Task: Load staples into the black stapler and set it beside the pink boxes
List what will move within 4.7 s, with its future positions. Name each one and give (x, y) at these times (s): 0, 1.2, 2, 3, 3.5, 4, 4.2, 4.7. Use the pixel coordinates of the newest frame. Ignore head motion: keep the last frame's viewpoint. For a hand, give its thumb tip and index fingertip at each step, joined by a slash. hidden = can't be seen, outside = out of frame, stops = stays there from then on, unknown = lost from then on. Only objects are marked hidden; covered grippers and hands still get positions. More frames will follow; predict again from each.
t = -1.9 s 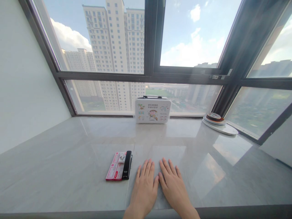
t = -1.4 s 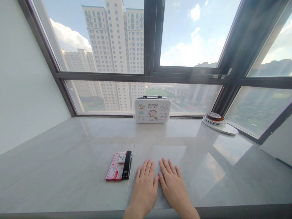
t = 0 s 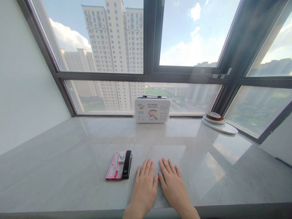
black stapler: (127, 164) (127, 164) (157, 166) stops
pink staple box: (119, 171) (119, 171) (119, 171) (135, 179) (162, 180) (153, 181) (160, 181) (164, 183)
strip of silver staples: hidden hidden hidden hidden (157, 183) (161, 182) (163, 181) (167, 179)
left hand: (156, 176)/(156, 162) (155, 182)/(158, 168) (157, 183)/(159, 171) (134, 187)/(138, 178) (150, 187)/(152, 175) (150, 187)/(152, 174) (150, 188)/(152, 173) (155, 180)/(156, 178)
right hand: (160, 174)/(159, 161) (153, 165)/(154, 158) (155, 168)/(154, 163) (172, 179)/(172, 182) (169, 175)/(171, 182) (158, 179)/(156, 182) (166, 175)/(164, 176) (170, 186)/(167, 179)

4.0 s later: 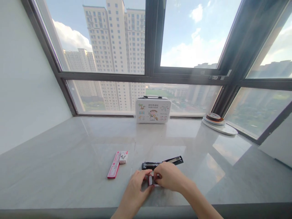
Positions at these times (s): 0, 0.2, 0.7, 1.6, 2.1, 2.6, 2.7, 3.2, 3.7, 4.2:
black stapler: (159, 164) (159, 164) (159, 164) (158, 168) (157, 168) (161, 168) (161, 168) (155, 167) (165, 167) (164, 173)
pink staple box: (154, 180) (160, 180) (164, 182) (164, 182) (164, 182) (164, 182) (164, 182) (164, 182) (167, 183) (151, 177)
strip of silver staples: (162, 180) (164, 180) (168, 178) (152, 167) hidden hidden hidden hidden hidden hidden
left hand: (151, 186)/(153, 173) (151, 186)/(153, 172) (156, 179)/(157, 177) (148, 174)/(148, 171) (149, 174)/(148, 170) (149, 175)/(148, 169) (150, 174)/(148, 169) (149, 174)/(148, 170) (157, 188)/(171, 183) (147, 187)/(150, 163)
right hand: (159, 178)/(156, 181) (166, 174)/(165, 175) (170, 185)/(168, 178) (151, 168)/(150, 168) (153, 168)/(152, 166) (172, 167)/(171, 171) (176, 161)/(174, 162) (153, 167)/(156, 165) (164, 163)/(167, 162) (166, 169)/(162, 167)

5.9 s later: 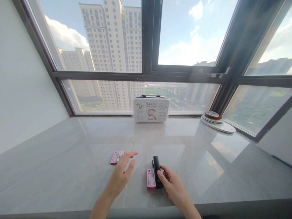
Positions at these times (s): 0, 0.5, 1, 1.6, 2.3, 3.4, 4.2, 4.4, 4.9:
black stapler: (157, 172) (157, 172) (157, 172) (158, 171) (158, 170) (207, 161) stops
pink staple box: (115, 158) (115, 174) (151, 177) (151, 175) (151, 175) (201, 164) stops
small white box: (121, 156) (121, 156) (121, 156) (123, 157) (150, 161) (195, 152) stops
left hand: (132, 164)/(135, 154) (116, 181)/(116, 169) (154, 192)/(154, 167) (123, 152)/(121, 155) (150, 157)/(147, 170) (199, 160)/(195, 158) (138, 165)/(137, 153) stops
right hand: (159, 170)/(157, 168) (159, 170)/(157, 168) (159, 170)/(157, 168) (156, 185)/(158, 167) (156, 189)/(154, 173) (208, 174)/(204, 164) (161, 168)/(160, 157) stops

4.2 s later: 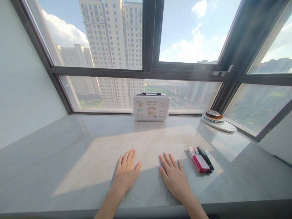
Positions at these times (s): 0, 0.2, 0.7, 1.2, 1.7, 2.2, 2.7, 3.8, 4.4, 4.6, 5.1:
black stapler: (205, 159) (205, 159) (205, 159) (205, 159) (205, 159) (205, 159) (205, 159) (205, 159) (206, 158) (199, 160) (164, 163)
pink staple box: (201, 162) (201, 162) (201, 162) (201, 162) (201, 162) (201, 162) (201, 162) (201, 162) (201, 163) (193, 164) (148, 166)
small white box: (193, 151) (193, 151) (193, 151) (193, 151) (193, 151) (193, 151) (193, 151) (193, 151) (194, 152) (187, 152) (148, 155)
left hand: (138, 164)/(136, 152) (138, 161)/(137, 150) (138, 163)/(137, 151) (138, 164)/(137, 152) (137, 164)/(137, 152) (141, 170)/(142, 157) (144, 174)/(143, 160) (147, 168)/(146, 155) (148, 169)/(146, 156) (148, 169)/(146, 157) (151, 166)/(145, 152)
right hand: (161, 168)/(160, 156) (161, 168)/(160, 157) (162, 168)/(161, 157) (162, 169)/(161, 157) (163, 170)/(162, 158) (162, 171)/(161, 159) (162, 171)/(161, 159) (161, 169)/(160, 157) (204, 152)/(201, 152) (196, 155)/(192, 158) (165, 159)/(163, 161)

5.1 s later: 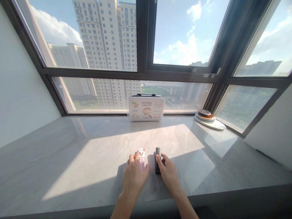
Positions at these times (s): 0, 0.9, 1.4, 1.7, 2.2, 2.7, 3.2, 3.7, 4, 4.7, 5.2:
black stapler: (158, 161) (162, 165) (160, 167) (151, 165) (157, 161) (157, 162) (156, 161) (159, 161) (156, 163) (156, 163) (151, 164)
pink staple box: hidden (137, 171) (139, 172) (148, 182) (148, 179) (150, 177) (145, 178) (142, 179) (144, 179) (151, 177) (152, 176)
pink staple box: hidden (116, 168) (113, 173) stops
pink staple box: (142, 164) (126, 154) stops
left hand: (145, 163)/(140, 151) (119, 171)/(126, 163) (143, 172)/(139, 162) (152, 191)/(152, 168) (142, 188)/(144, 173) (141, 185)/(143, 176) (141, 184)/(143, 174) (142, 184)/(143, 171) (139, 183)/(143, 175) (144, 174)/(146, 176) (145, 174)/(147, 170)
right hand: (159, 156)/(157, 159) (160, 164)/(162, 158) (164, 169)/(159, 159) (150, 164)/(148, 159) (176, 151)/(171, 153) (155, 171)/(157, 179) (144, 162)/(145, 164) (140, 167)/(140, 168) (145, 181)/(145, 182) (162, 172)/(168, 180) (150, 160)/(154, 157)

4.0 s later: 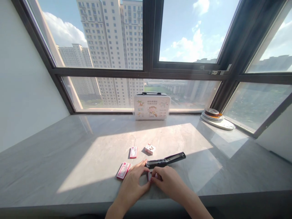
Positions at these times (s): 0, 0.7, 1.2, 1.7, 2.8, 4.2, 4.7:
black stapler: (164, 162) (164, 162) (159, 162) (157, 161) (166, 163) (128, 159) (129, 158)
pink staple box: (153, 177) (160, 175) (161, 175) (156, 176) hidden hidden hidden
pink staple box: (133, 152) (133, 152) (133, 152) (133, 152) (134, 150) (117, 150) (117, 148)
small white box: (150, 149) (150, 149) (150, 149) (150, 149) (150, 149) (122, 149) (123, 148)
left hand: (149, 181)/(152, 173) (153, 172)/(154, 174) (154, 172)/(156, 169) (156, 181)/(155, 179) (146, 163)/(142, 149) (121, 158)/(125, 149) (122, 157)/(126, 148)
right hand: (154, 178)/(154, 180) (171, 170)/(177, 179) (159, 159)/(162, 156) (155, 164)/(158, 160) (163, 157)/(165, 156) (128, 156)/(125, 158) (129, 155)/(126, 157)

